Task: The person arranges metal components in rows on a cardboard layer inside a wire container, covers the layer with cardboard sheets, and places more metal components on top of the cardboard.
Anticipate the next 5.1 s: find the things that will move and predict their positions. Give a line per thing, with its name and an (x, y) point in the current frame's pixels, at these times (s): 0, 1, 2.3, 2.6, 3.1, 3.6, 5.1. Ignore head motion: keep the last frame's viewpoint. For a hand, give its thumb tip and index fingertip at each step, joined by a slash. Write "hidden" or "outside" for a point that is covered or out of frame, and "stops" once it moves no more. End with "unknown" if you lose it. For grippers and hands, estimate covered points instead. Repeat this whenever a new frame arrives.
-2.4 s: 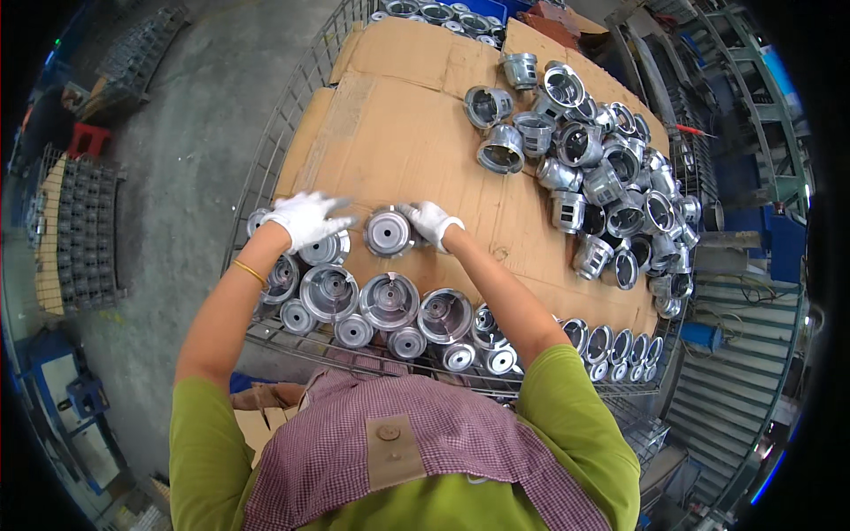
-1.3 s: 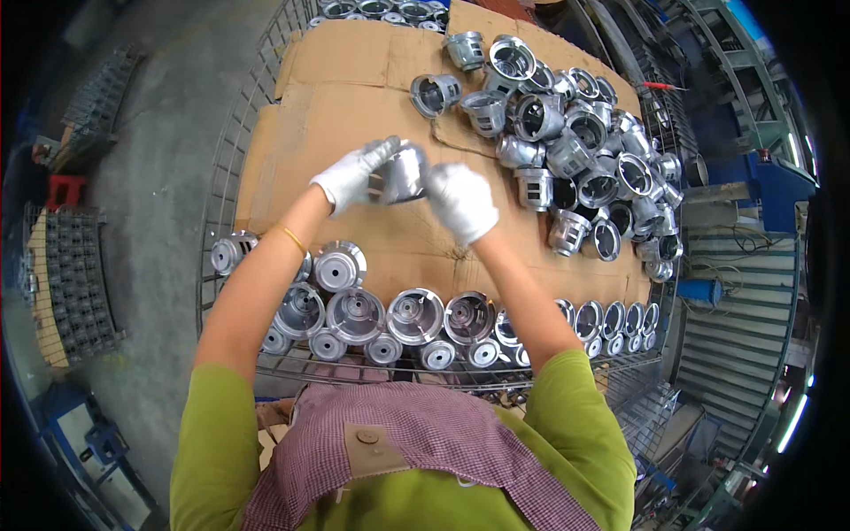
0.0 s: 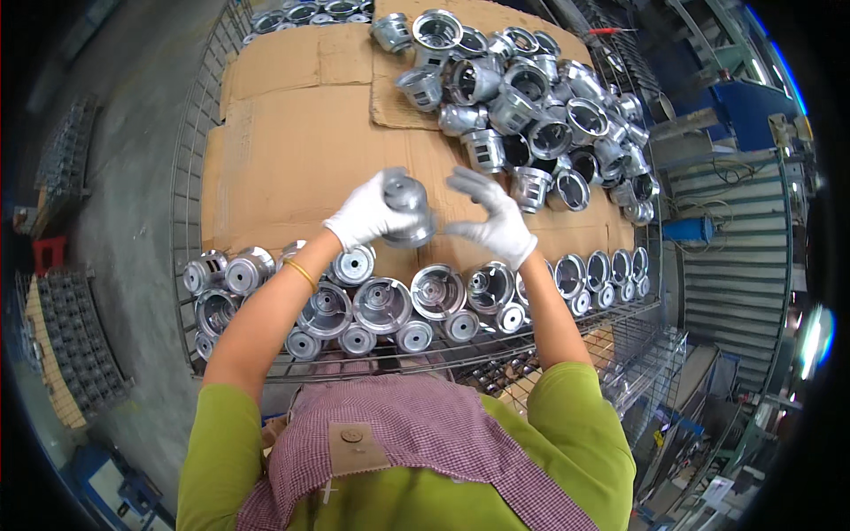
silver metal housing: (406, 212) (382, 257) stops
silver metal housing: (485, 150) (469, 174) (404, 257) stops
silver metal housing: (529, 189) (529, 189) (469, 186) (472, 221) (469, 239) (460, 253) (460, 253)
silver metal housing: hidden hidden (494, 198) (487, 233) (500, 237) (507, 249) (507, 249)
left hand: (418, 217)/(402, 173) (418, 232)/(394, 201) (493, 198)/(498, 186) (493, 235)/(503, 193) (511, 258)/(496, 222) (532, 222)/(518, 200) (570, 179)/(563, 177)
right hand: (447, 230)/(453, 180) (470, 173)/(493, 145) (525, 207)/(535, 190) (517, 248)/(517, 230) (520, 247)/(519, 231) (576, 208)/(573, 195) (618, 221)/(617, 213)

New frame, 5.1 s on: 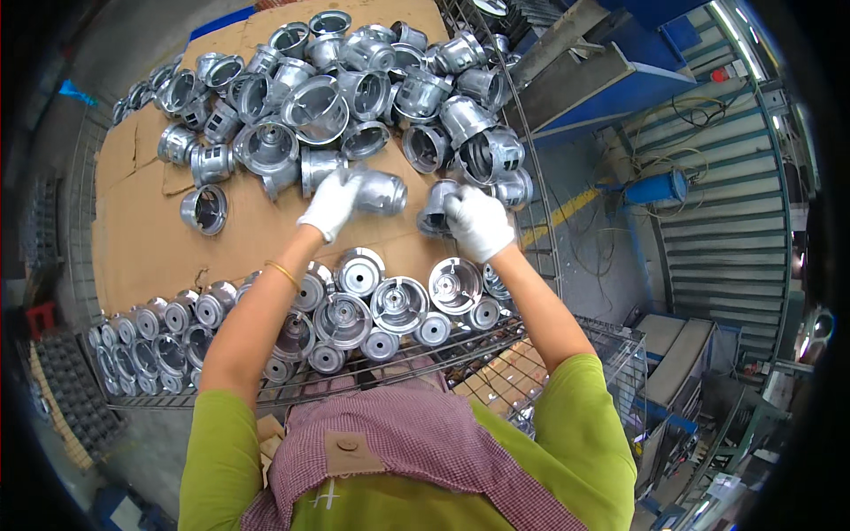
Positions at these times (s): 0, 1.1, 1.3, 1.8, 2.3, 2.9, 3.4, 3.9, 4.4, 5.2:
silver metal housing: (376, 192) (378, 220) (406, 236) (410, 252) stops
silver metal housing: (442, 210) (431, 218) (441, 219) (452, 243) (463, 245) stops
silver metal housing: (498, 150) (498, 150) (498, 150) (498, 150) (500, 148) (527, 198) (487, 194) (489, 216) (450, 185) (395, 204)
silver metal housing: hidden (470, 160) (470, 160) (470, 160) (470, 160) (460, 165) (371, 177) (357, 192) (364, 187) (364, 187)
silver metal housing: (513, 189) (513, 189) (513, 189) (513, 189) (513, 189) (513, 189) (513, 189) (513, 189) (513, 189) (485, 201)
left hand: (360, 178)/(362, 177) (389, 229)/(374, 190) (426, 255)/(408, 215) (435, 260)/(417, 229) (449, 269)/(431, 244) (453, 193)/(454, 180) (380, 195)/(371, 185) (366, 212)/(357, 202) (436, 222)/(434, 154) (390, 210)/(376, 173)
right hand: (454, 213)/(447, 203) (426, 226)/(419, 186) (436, 232)/(428, 198) (439, 247)/(440, 232) (510, 164)/(521, 131) (529, 223)/(526, 193) (480, 202)/(483, 182) (483, 231)/(488, 192) (430, 202)/(444, 159) (479, 214)/(480, 178)

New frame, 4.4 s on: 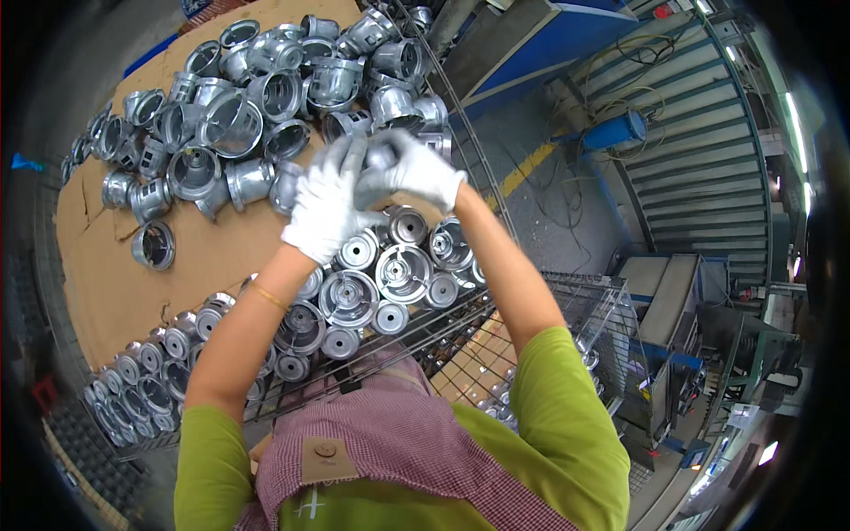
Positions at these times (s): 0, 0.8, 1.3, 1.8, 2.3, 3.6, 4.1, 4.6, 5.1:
silver metal housing: (376, 166) (321, 197) (349, 187) (410, 173) (419, 177) (426, 182) stops
silver metal housing: (288, 189) (288, 189) (288, 189) (288, 189) (288, 189) (367, 200) (375, 202) stops
silver metal housing: (433, 145) (424, 175) (453, 203) stops
silver metal housing: (394, 109) (394, 109) (394, 109) (394, 109) (394, 109) (385, 103) (389, 104) (313, 188) (315, 227)
silver metal housing: (344, 129) (344, 129) (344, 129) (344, 129) (344, 129) (344, 129) (348, 126) (261, 219) (257, 236)
left hand: (375, 206)/(356, 137) (323, 203)/(308, 169) (363, 204)/(336, 154) (409, 203)/(412, 145) (421, 195)/(412, 182) (351, 201)/(350, 173) (376, 143)/(350, 136) (255, 245)/(256, 230) (251, 231)/(247, 223)
right hand: (362, 187)/(375, 140) (425, 191)/(421, 153) (445, 148)/(445, 136) (422, 181)/(408, 157) (421, 145)/(420, 150) (410, 113)/(404, 82) (424, 105)/(415, 80) (328, 173)/(324, 163) (323, 207)/(315, 198)

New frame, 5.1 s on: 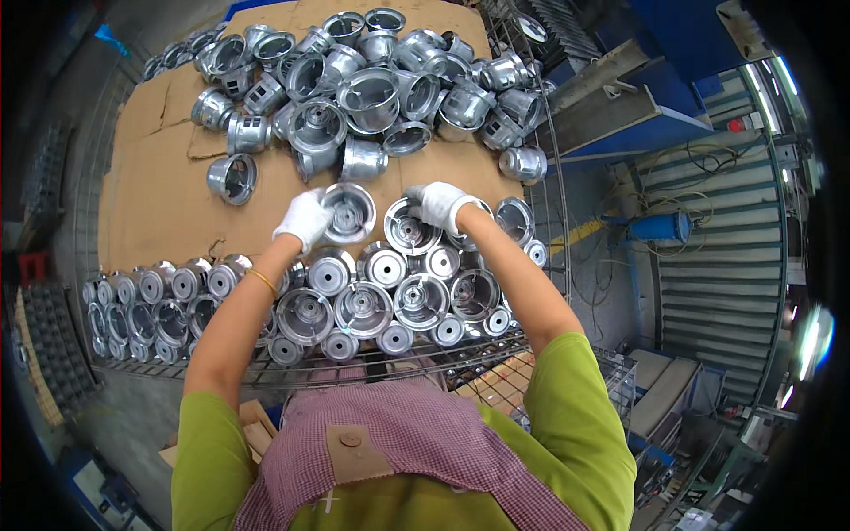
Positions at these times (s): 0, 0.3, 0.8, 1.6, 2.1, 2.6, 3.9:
silver metal housing: (345, 212) (348, 230) (351, 233) stops
silver metal housing: (363, 159) (363, 159) (363, 159) (342, 169) (244, 217) (244, 224) (244, 241)
silver metal housing: (523, 163) (523, 163) (517, 167) (508, 166) (300, 205) (303, 215) (296, 234)
silver metal housing: (232, 178) (232, 178) (232, 178) (232, 178) (232, 178) (232, 178) (179, 206)
silver metal housing: hidden hidden hidden hidden (329, 176) (329, 176) (364, 167)
left hand: (336, 206)/(331, 197) (331, 222)/(324, 211) (341, 227)/(324, 224) (333, 184)/(334, 177) (250, 254)/(248, 238) (246, 221)/(241, 207) (173, 202)/(172, 189)
right hand: (413, 211)/(406, 199) (410, 213)/(401, 204) (532, 147)/(540, 143) (504, 180)/(509, 172) (315, 229)/(312, 228) (305, 193)/(306, 190) (390, 149)/(392, 144)

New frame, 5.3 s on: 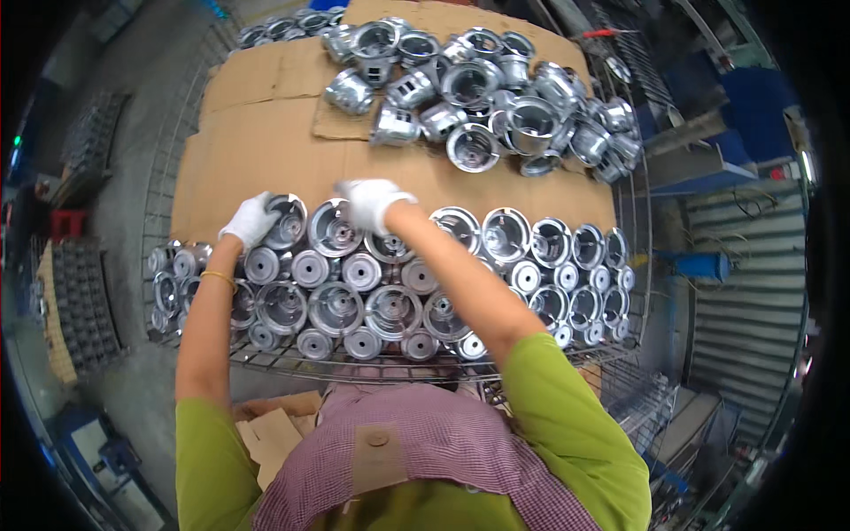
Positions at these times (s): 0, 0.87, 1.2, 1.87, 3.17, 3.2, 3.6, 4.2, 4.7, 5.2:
silver metal housing: (473, 147) (473, 147) (470, 153) (190, 207) (189, 233) stops
silver metal housing: (531, 123) (531, 123) (523, 123) (245, 179) (221, 224) stops
silver metal housing: (349, 92) (349, 92) (349, 92) (349, 92) (329, 95) (344, 93) (168, 154) (110, 222) (154, 173) (168, 198)
silver metal housing: (396, 125) (396, 125) (396, 125) (396, 125) (365, 122) (376, 126) (295, 128) (180, 233) (165, 237) (165, 237)
left hand: (275, 214)/(271, 196) (425, 160)/(400, 144) (454, 151)/(455, 144) (200, 196)/(200, 192) (348, 85)/(344, 97) (354, 88)/(353, 101) (178, 143)/(183, 147) (110, 228)/(118, 227) (148, 168)/(167, 165) (128, 197)/(130, 195)
right hand: (345, 213)/(345, 197) (497, 233)/(501, 220) (541, 116)/(558, 122) (260, 161)/(271, 154) (381, 124)/(409, 120) (380, 128)/(406, 123) (319, 110)/(322, 105) (188, 216)/(193, 210) (167, 146)/(165, 146) (165, 200)/(177, 188)

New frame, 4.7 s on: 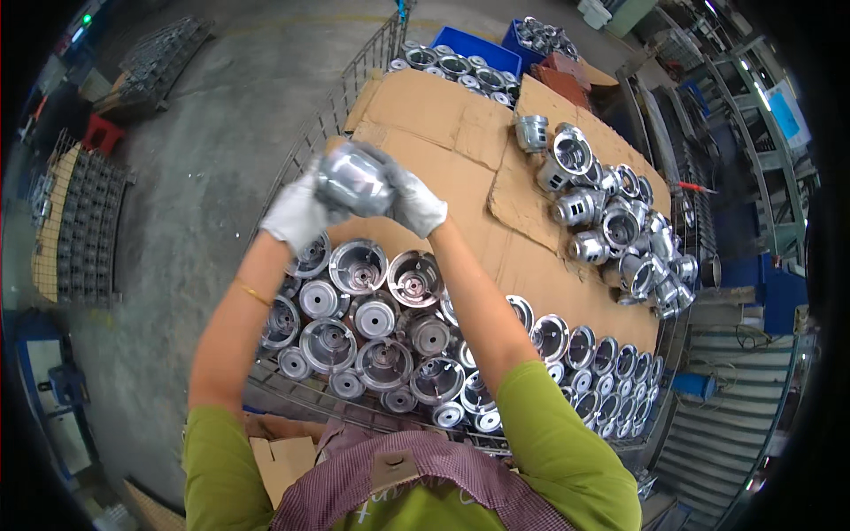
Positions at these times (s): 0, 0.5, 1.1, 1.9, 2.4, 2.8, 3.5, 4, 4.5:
silver metal housing: (353, 182) (313, 200) (310, 215) (295, 202) stops
silver metal housing: (533, 133) (533, 133) (533, 133) (511, 138) (366, 208) (354, 212) (347, 220) stops
silver metal housing: (571, 153) (571, 153) (571, 153) (588, 157) (420, 218) (399, 226) (409, 240) stops
silver metal housing: hidden hidden hidden (557, 179) (557, 179) (557, 179) (557, 179) (543, 181) (453, 239)
silver metal housing: (576, 207) (576, 207) (576, 207) (576, 207) (576, 207) (576, 207) (576, 207) (569, 218) (502, 255)
left hand: (314, 157)/(340, 167) (260, 172)/(255, 167) (331, 211)/(311, 200) (500, 132)/(493, 123) (391, 191)/(381, 175) (372, 222)/(371, 199) (418, 200)/(408, 175) (532, 199)/(529, 184) (469, 220)/(453, 212)
right hand: (388, 161)/(357, 148) (299, 197)/(312, 188) (486, 117)/(497, 120) (599, 164)/(591, 165) (431, 193)/(430, 189) (385, 213)/(395, 197) (506, 208)/(519, 190) (554, 216)/(582, 193) (510, 253)/(498, 237)

